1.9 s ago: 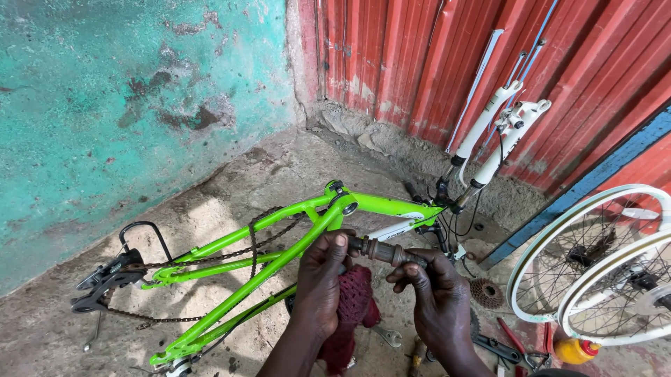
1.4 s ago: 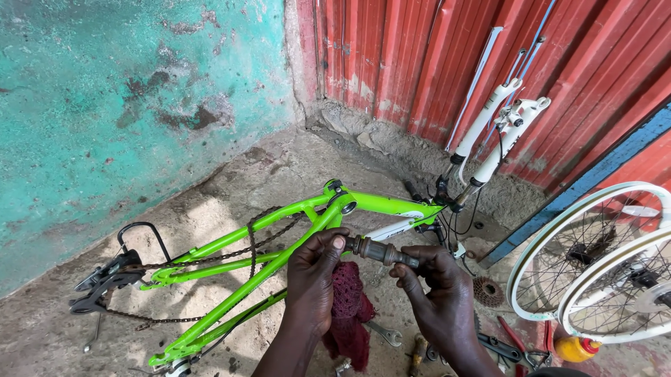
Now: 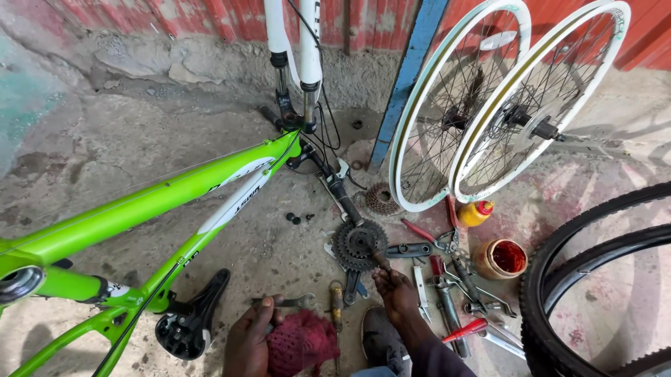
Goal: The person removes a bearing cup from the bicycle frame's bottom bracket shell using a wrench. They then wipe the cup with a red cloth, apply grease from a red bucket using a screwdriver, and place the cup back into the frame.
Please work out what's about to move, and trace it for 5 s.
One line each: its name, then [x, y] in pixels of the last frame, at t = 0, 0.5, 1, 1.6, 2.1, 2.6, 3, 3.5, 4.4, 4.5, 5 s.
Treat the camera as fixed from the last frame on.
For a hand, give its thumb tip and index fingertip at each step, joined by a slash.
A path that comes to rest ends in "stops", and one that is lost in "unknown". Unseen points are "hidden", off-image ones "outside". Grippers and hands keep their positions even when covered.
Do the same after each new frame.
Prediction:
dark red cloth: [301, 341] [291, 349] [474, 355] outside outside stops
left hand: [265, 303]/[281, 302] [242, 299]/[260, 296] [458, 298]/[468, 266] outside outside unknown
right hand: [396, 273]/[391, 270] [366, 285]/[354, 301] [568, 346]/[465, 297] outside outside outside outside outside outside outside outside

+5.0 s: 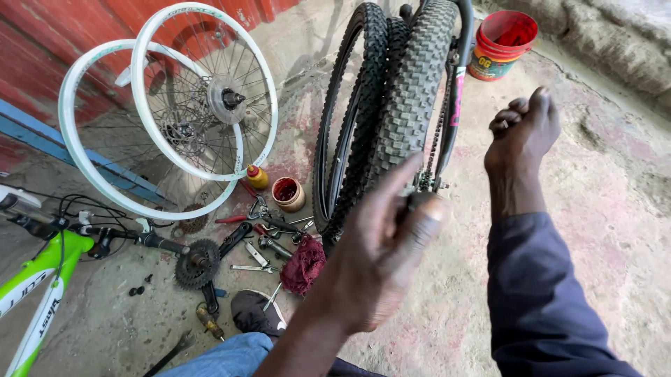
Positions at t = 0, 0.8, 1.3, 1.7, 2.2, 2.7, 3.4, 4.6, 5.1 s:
black bearing cup: [419, 205] [1, 317] outside outside outside outside outside outside outside
left hand: [434, 211]/[420, 155] [37, 323]/[63, 294] outside outside outside outside outside outside outside
right hand: [548, 91]/[538, 99] [34, 303]/[34, 289] outside outside outside outside outside outside outside

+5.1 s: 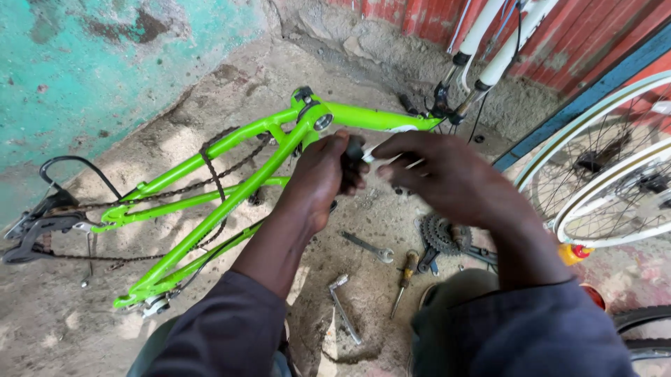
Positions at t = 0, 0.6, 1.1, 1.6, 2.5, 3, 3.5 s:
black bearing cup: [354, 152] [503, 231] [556, 249] [313, 124] [343, 132] [491, 214] outside
left hand: [341, 133]/[365, 144] [520, 243]/[522, 234] [579, 264]/[579, 255] [304, 114]/[319, 130] [332, 105]/[362, 147] [517, 228]/[514, 206] outside
right hand: [391, 177]/[380, 159] [610, 279]/[593, 272] [664, 313]/[649, 307] [400, 116]/[393, 121] [477, 144]/[465, 143] [651, 255]/[638, 245] outside

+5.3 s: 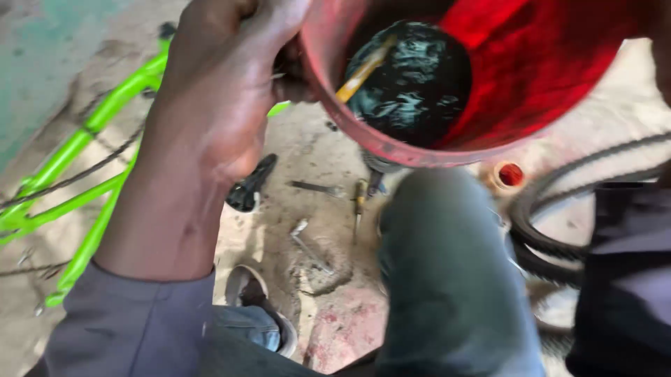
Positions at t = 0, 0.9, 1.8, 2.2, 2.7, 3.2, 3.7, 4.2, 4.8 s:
black bearing cup: [288, 61] hidden [269, 153] [273, 157] [277, 161] [280, 160] [280, 157] [276, 152] [274, 144]
red plastic bucket: [451, 73] [334, 202] [345, 210] stops
small yellow-handled brush: [364, 71] [364, 71] hidden hidden [251, 178] [251, 85] [238, 84] [241, 78] [227, 80]
left hand: [307, 4]/[316, 29] [256, 164]/[246, 165] [274, 168]/[270, 158] [278, 182]/[274, 172] [276, 172]/[275, 153] [280, 170]/[279, 148] [279, 165]/[280, 146] [267, 141]/[282, 149] [274, 143]/[280, 136]

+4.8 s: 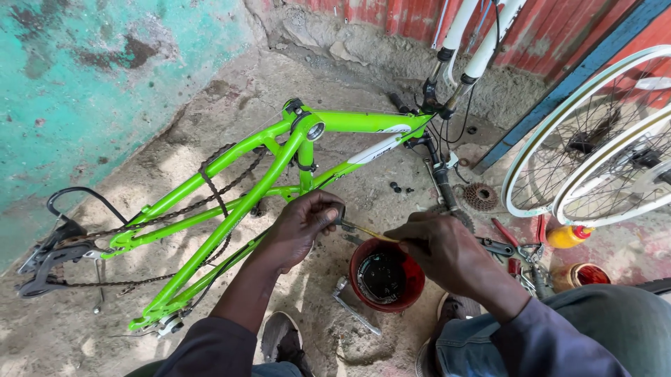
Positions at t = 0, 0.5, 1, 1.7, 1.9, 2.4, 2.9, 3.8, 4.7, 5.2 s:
small yellow-handled brush: [369, 232] [368, 230] [357, 235] [369, 220] [377, 225] [370, 222] [366, 219] [360, 230] [367, 230] [362, 223]
left hand: [336, 212]/[342, 205] [340, 218]/[345, 195] [340, 216]/[346, 193] [342, 218]/[349, 196] [335, 214]/[342, 195] [337, 214]/[349, 209] [344, 230]/[352, 206] [342, 229]/[350, 207] [335, 223]/[341, 203] [330, 210]/[343, 211]
right hand: [398, 243]/[390, 242] [391, 246]/[388, 244] [385, 243]/[390, 264] [395, 226]/[395, 234] [399, 232]/[400, 245] [392, 224]/[392, 223] [384, 227]/[388, 224] [384, 234]/[383, 240] [396, 234]/[399, 248] [395, 229]/[395, 224]

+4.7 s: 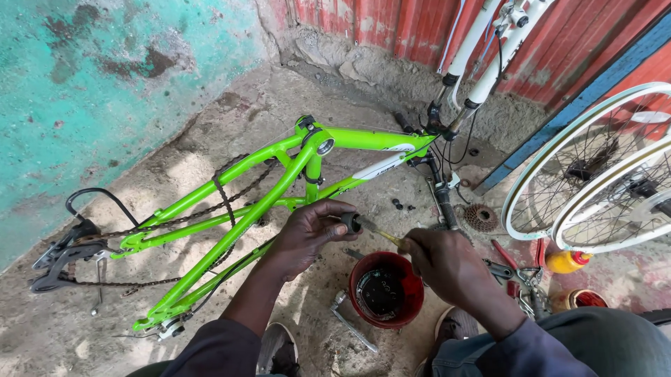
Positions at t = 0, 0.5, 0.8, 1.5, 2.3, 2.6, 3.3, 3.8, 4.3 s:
black bearing cup: [351, 223] [348, 228] [347, 224] [347, 221] [351, 237] [349, 231] [351, 228] [309, 250] [316, 272]
small yellow-handled brush: [388, 237] [382, 231] [373, 239] [374, 245] [376, 237] [368, 247] [368, 251] [382, 251] [374, 287]
left hand: [345, 231]/[352, 212] [341, 218]/[353, 220] [345, 221]/[355, 216] [344, 230]/[353, 211] [349, 224]/[355, 236] [352, 231]/[357, 226] [350, 234]/[357, 220] [324, 252]/[320, 239] [319, 272]/[315, 265]
right hand: [405, 244]/[407, 258] [405, 239]/[404, 235] [396, 251]/[388, 247] [389, 261]/[375, 254] [395, 246]/[391, 233] [377, 263]/[380, 260] [372, 262]/[378, 284] [398, 266]/[401, 271] [381, 285]/[383, 278]

